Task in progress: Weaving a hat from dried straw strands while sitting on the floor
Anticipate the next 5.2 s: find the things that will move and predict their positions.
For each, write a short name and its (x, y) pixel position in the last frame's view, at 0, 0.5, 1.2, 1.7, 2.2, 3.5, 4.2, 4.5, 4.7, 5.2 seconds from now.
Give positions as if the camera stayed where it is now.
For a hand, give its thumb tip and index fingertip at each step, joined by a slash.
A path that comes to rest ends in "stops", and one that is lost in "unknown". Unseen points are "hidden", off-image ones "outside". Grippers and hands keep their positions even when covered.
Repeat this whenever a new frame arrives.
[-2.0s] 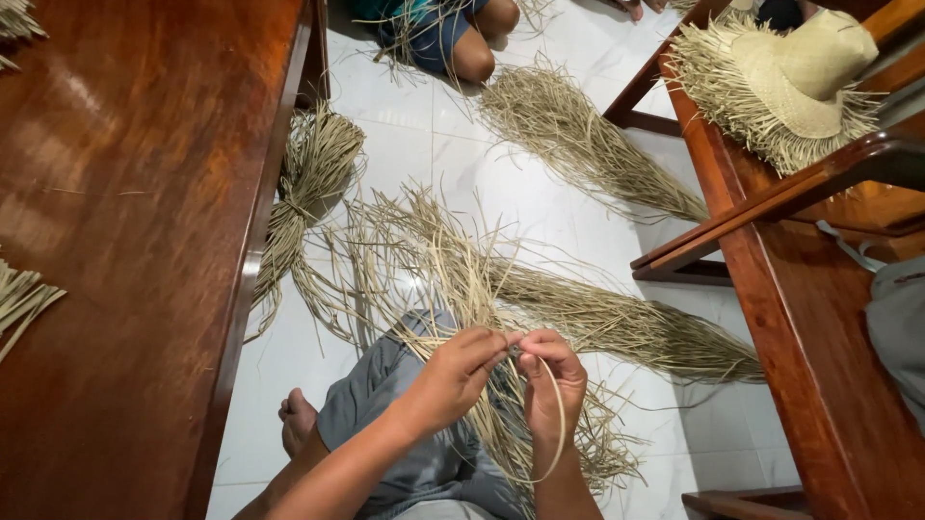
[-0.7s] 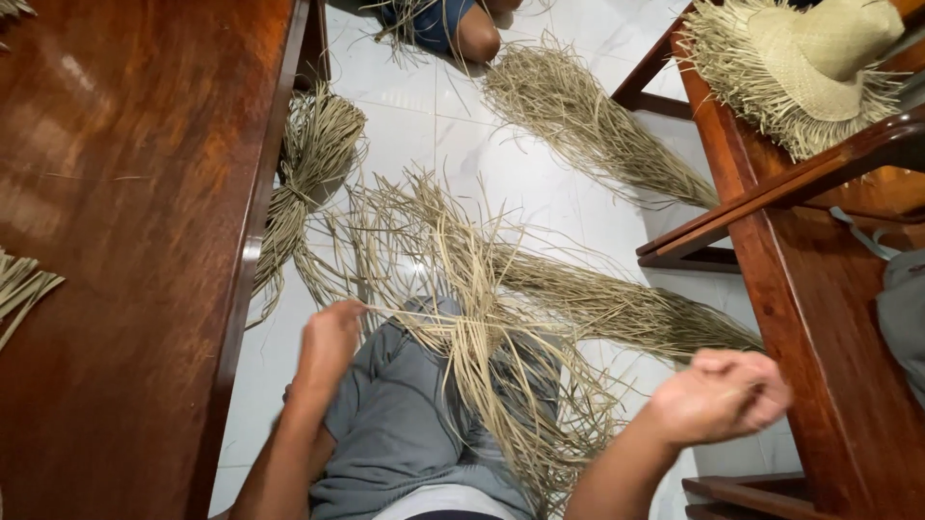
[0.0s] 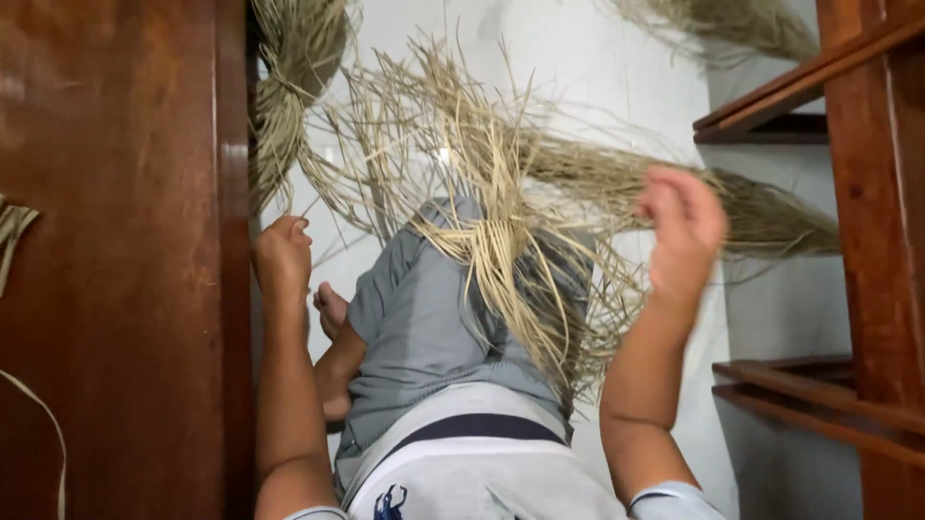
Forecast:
long straw strand: (462, 220) (440, 134) (458, 118) (537, 167) (738, 154) (491, 229) (641, 198) (551, 185) (553, 181) (545, 181)
left hand: (296, 228)/(304, 227) (308, 234)/(316, 231) (307, 232)/(316, 221) (347, 229)/(354, 214) (347, 230)/(348, 220) (485, 232)/(483, 230) (356, 202)/(360, 211) (449, 197)/(451, 183) (531, 204)/(542, 175) (356, 207)/(362, 202)
right hand: (660, 189)/(663, 177) (556, 99)/(552, 80) (605, 8)/(601, 14) (814, 89)/(834, 43) (875, 120)/(868, 135) (492, 235)/(494, 235) (853, 193)/(845, 159) (661, 155)/(665, 151) (562, 181)/(572, 173) (713, 163)/(712, 158)

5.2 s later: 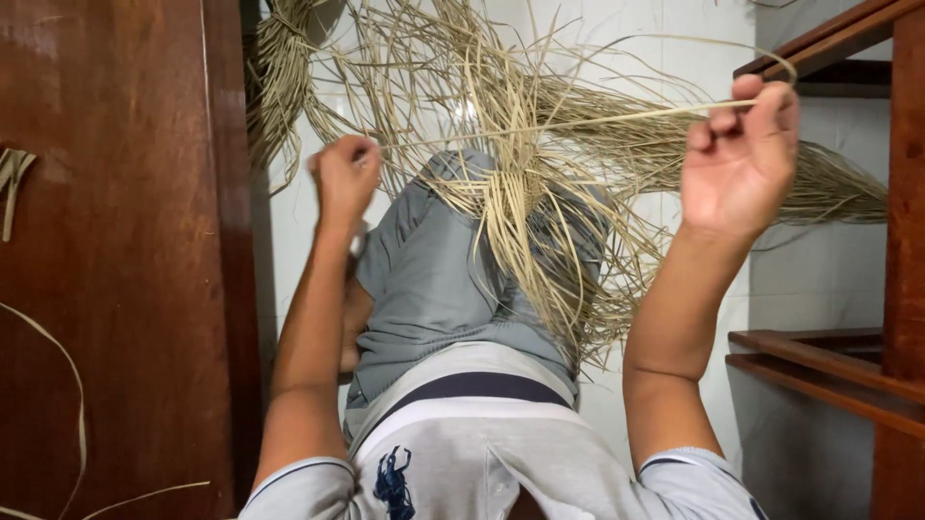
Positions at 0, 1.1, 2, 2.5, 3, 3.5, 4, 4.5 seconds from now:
partly woven straw hat: (512, 192) (512, 192) (512, 192) (512, 192) (512, 192) (521, 199) (507, 221) (484, 234)
long straw strand: (571, 124) (664, 143) (431, 240) (431, 236) (500, 161) (514, 181) hidden hidden
left hand: (371, 154)/(376, 149) (514, 235)/(519, 223) (344, 48)/(367, 55) (323, 43)/(343, 36) (432, 97)/(411, 66) (502, 181)/(500, 182) (468, 220)/(459, 223) (458, 224)/(454, 229)
right hand: (769, 100)/(769, 94) (917, 48)/(872, 42) (506, 411)/(510, 408) (524, 408)/(527, 404) (551, 178)/(554, 177) (524, 185)/(523, 184) (647, 169)/(654, 164) (479, 233)/(486, 225)

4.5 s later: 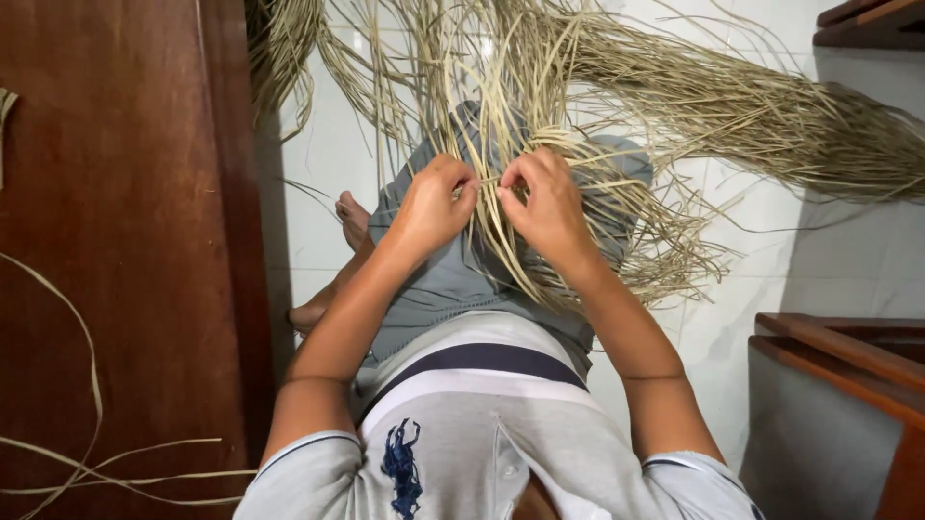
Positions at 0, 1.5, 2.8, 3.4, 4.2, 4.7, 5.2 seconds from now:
partly woven straw hat: (506, 199) (506, 203) (517, 208) (518, 205) (519, 206) stops
left hand: (476, 183)/(471, 188) (484, 191)/(488, 191) (495, 197)/(496, 196) (495, 198)/(497, 197) (497, 204)/(494, 203) (504, 190)/(496, 201) (507, 187)/(497, 195)
right hand: (499, 195)/(507, 186) (495, 200)/(489, 197) (506, 210)/(504, 207) (526, 182)/(533, 191) (505, 138)/(502, 149) (514, 213)/(519, 214) (499, 237)/(538, 227)

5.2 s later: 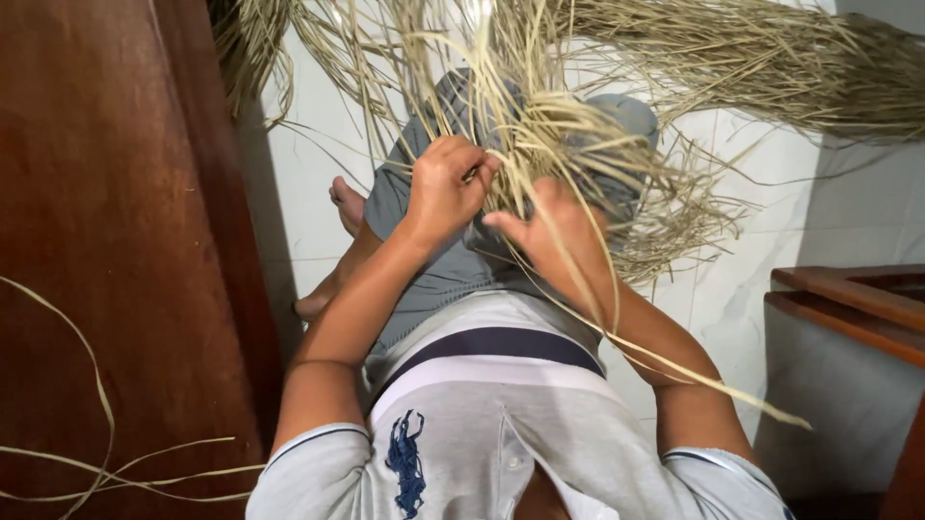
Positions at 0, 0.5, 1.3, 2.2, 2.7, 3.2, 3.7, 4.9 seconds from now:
partly woven straw hat: (515, 182) (518, 177) (523, 176) (545, 159) (543, 165) (535, 163) (523, 176) (503, 185)
left hand: (496, 162)/(485, 172) outside (520, 151)/(512, 160) (500, 105)/(498, 106) (350, 205)/(448, 133) (523, 145)/(506, 133) (491, 176)/(493, 168) (486, 184)/(489, 180)
right hand: (491, 216)/(533, 202) (487, 216)/(512, 221) (537, 161)/(536, 166) (470, 186)/(476, 173) (568, 160)/(573, 183) (531, 168)/(520, 191) (521, 183)/(511, 199) (487, 163)/(489, 144)

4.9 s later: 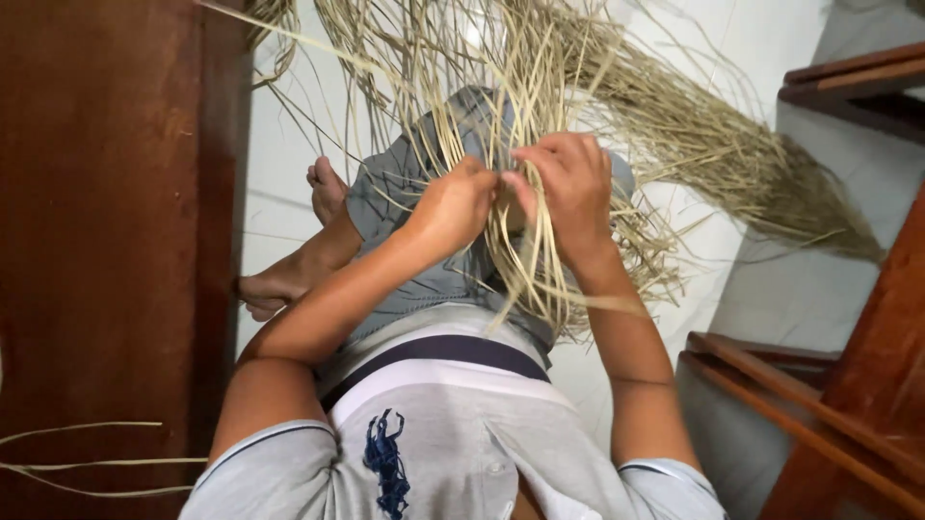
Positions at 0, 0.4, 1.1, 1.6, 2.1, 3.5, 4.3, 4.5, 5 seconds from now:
left hand: (491, 196)/(493, 192) (491, 197)/(493, 202) (497, 198)/(499, 198) (505, 201)/(500, 194) (502, 198)/(496, 200) (507, 208)/(506, 203) (505, 197)/(514, 194) (506, 195)/(513, 194) (506, 206)/(509, 199)
right hand: (507, 175)/(513, 157) (497, 208)/(496, 206) (506, 202)/(510, 200) (520, 156)/(530, 158) (505, 177)/(514, 179) (521, 200)/(519, 200) (516, 185)/(517, 179) (516, 190)/(519, 184) (517, 172)/(525, 178)

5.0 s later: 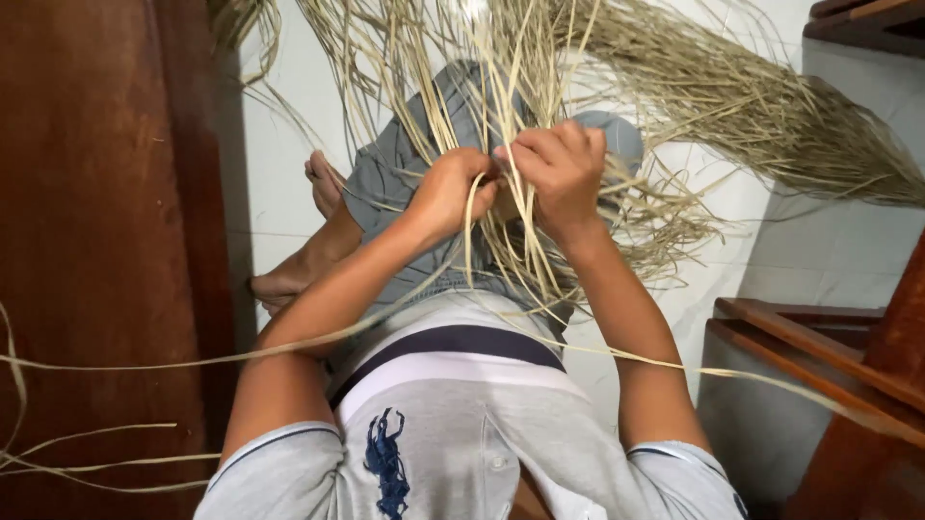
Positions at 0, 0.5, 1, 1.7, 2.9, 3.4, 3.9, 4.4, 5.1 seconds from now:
partly woven straw hat: (512, 191) (513, 191) (515, 194) (511, 192) (512, 169) (510, 164) (520, 166) (534, 171) (525, 174)
left hand: (495, 187)/(498, 179) (490, 179)/(500, 169) (496, 181)/(506, 167) (488, 185)/(501, 167) (520, 140)/(531, 124) (458, 87)/(482, 77) (450, 53)/(447, 75) (521, 155)/(521, 157) (442, 145)/(438, 140)
right hand: (498, 151)/(508, 156) (512, 187)/(515, 191) (516, 174)/(521, 171) (517, 182)/(518, 176) (452, 235)/(462, 209) (567, 248)/(548, 219) (660, 271)/(687, 258) (568, 148)/(559, 150) (563, 159)/(554, 168)

